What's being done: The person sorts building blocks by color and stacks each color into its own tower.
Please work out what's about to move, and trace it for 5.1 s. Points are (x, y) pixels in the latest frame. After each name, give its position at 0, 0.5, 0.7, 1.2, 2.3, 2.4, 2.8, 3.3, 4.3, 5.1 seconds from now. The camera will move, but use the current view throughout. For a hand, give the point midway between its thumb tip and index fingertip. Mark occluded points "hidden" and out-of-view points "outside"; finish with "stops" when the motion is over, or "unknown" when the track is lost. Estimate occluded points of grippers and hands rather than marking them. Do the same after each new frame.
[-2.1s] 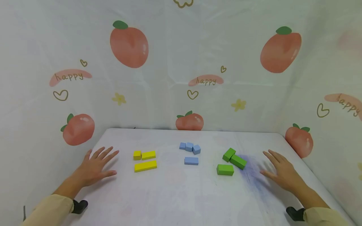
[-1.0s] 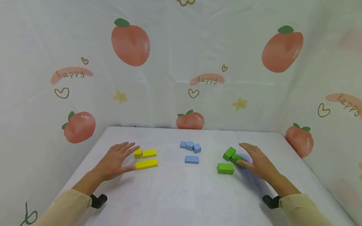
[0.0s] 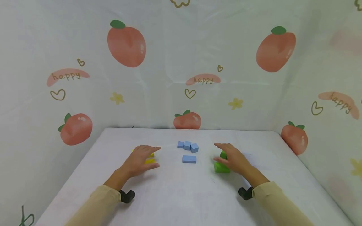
left hand: (157, 158) (167, 157) (171, 157) (178, 156) (183, 159) (183, 159) (183, 159) (182, 157) (177, 144) (178, 145)
right hand: (214, 153) (205, 154) (201, 154) (194, 154) (192, 160) stops

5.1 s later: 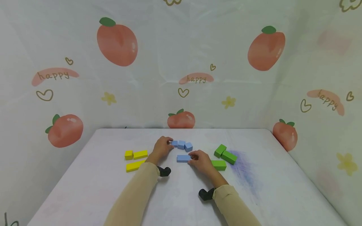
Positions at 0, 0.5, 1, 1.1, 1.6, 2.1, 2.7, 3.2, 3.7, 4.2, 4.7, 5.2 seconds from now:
thin blue square block: (175, 144) (175, 146) (177, 150) (178, 151) (179, 154) stops
left hand: (172, 145) (172, 146) (174, 150) (174, 151) (176, 155) (177, 157) (177, 156) (175, 149) (176, 144) stops

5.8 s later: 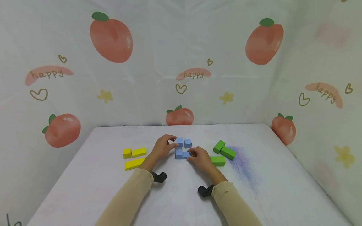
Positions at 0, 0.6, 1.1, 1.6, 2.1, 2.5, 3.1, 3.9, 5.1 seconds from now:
left hand: (176, 142) (176, 146) (175, 149) (175, 149) (175, 149) (175, 148) (174, 137) (178, 140) (181, 142)

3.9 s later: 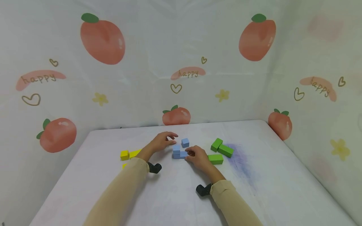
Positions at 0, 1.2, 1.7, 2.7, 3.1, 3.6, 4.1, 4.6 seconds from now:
blue cube: (185, 143) (185, 143) (183, 143) (181, 142) (181, 141) (179, 139) (177, 135) (176, 140)

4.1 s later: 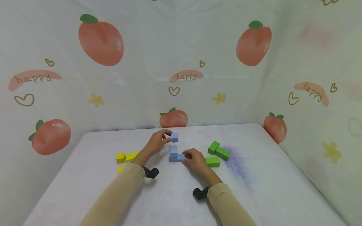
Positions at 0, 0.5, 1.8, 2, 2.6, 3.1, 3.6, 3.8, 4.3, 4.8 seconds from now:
blue cube: (175, 137) (174, 142) (173, 147) stops
left hand: (170, 137) (170, 141) (169, 146) (168, 146) (160, 150) (150, 157) (138, 165) (135, 167) (125, 169) (118, 168)
right hand: (181, 158) (181, 158) (181, 158) (181, 158) (182, 158) (184, 166) (177, 177) (171, 179) (157, 178) (149, 171)

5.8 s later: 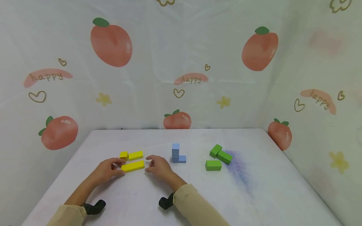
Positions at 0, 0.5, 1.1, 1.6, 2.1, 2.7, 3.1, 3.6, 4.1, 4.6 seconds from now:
left hand: (122, 169) (122, 169) (122, 169) (122, 169) (118, 160) (124, 152) (129, 153) (130, 156) (130, 157) (130, 153)

